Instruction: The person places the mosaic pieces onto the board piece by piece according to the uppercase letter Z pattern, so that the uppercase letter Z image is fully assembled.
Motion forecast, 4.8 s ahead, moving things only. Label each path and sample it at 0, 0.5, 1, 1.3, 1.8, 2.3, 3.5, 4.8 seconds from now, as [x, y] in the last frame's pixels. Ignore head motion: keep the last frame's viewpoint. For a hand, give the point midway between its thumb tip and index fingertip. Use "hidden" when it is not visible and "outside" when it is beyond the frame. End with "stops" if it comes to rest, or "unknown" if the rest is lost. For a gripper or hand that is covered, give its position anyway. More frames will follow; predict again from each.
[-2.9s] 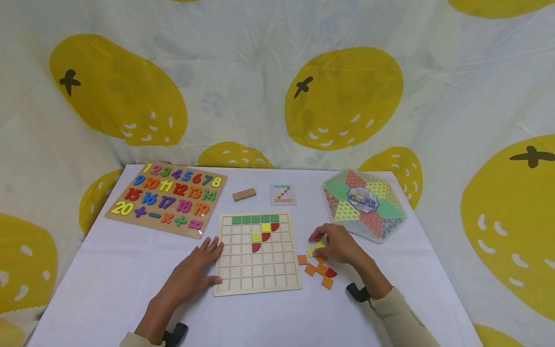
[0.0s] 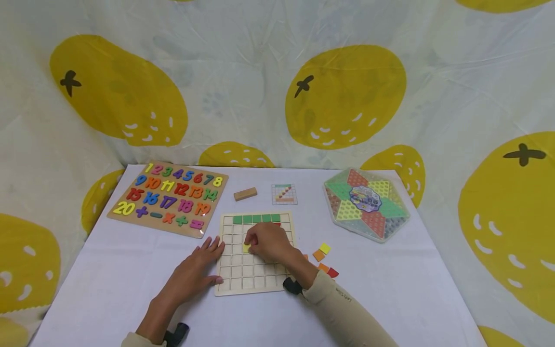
red quarter-circle tile: [333, 273] [333, 273] [333, 273] [333, 273] [333, 270] [332, 267] [252, 257] [247, 259]
right hand: [253, 250] [277, 245] [316, 247] [331, 259] [336, 273] [334, 274] [255, 257] [291, 247]

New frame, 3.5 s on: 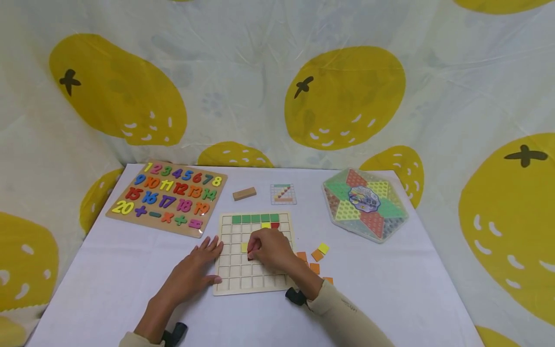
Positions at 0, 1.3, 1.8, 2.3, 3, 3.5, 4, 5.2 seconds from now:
yellow square tile: [323, 248] [323, 248] [323, 248] [323, 246] [285, 247] [250, 251] [236, 255] [235, 259]
right hand: [254, 256] [290, 247] [327, 248] [328, 249] [290, 247] [257, 253] [240, 255] [249, 254]

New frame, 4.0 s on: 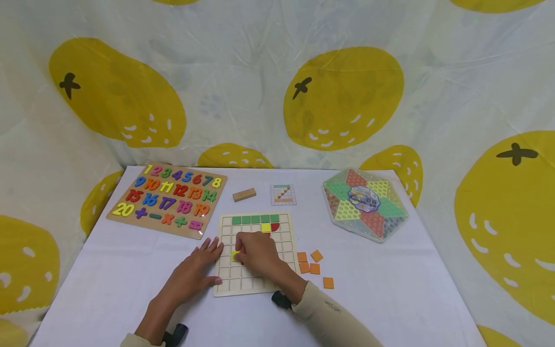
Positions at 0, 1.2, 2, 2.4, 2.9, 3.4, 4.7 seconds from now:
orange square tile: [302, 256] [302, 256] [302, 256] [302, 256] [287, 254] [256, 264] [235, 271]
right hand: [240, 256] [249, 255] [309, 257] [310, 256] [294, 254] [262, 264] [252, 267]

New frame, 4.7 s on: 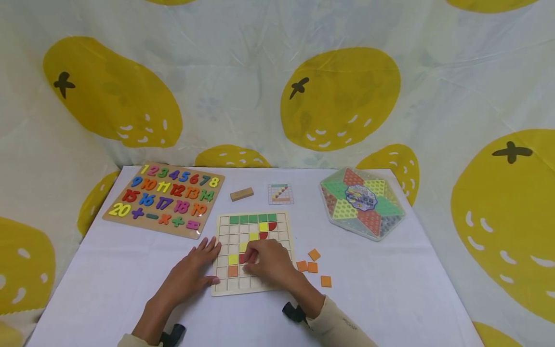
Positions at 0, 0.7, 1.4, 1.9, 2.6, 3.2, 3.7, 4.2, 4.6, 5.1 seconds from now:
orange square tile: [302, 266] [302, 266] [295, 259] [259, 267] [244, 270] stops
orange square tile: [314, 254] [314, 254] [314, 254] [314, 254] [314, 254] [314, 254] [314, 254] [309, 254] [288, 255] [261, 265]
right hand: [249, 267] [304, 266] [297, 259] [265, 268] [250, 271] [276, 259] [316, 253] [313, 254] [292, 253] [267, 266]

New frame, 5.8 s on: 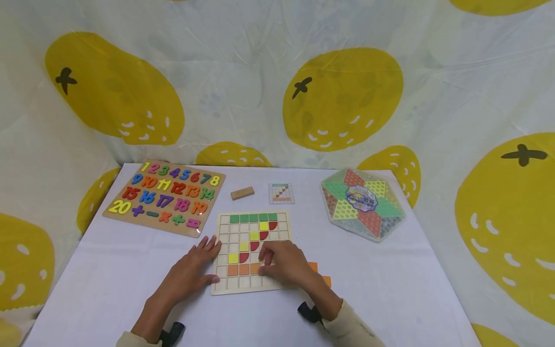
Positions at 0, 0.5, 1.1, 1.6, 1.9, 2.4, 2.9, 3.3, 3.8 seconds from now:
orange square tile: [313, 267] [311, 267] [308, 266] [278, 266] [268, 266] stops
right hand: [265, 269] [305, 263] [309, 266] [282, 264] [272, 264] [272, 268] [312, 271] [326, 283] [325, 279]

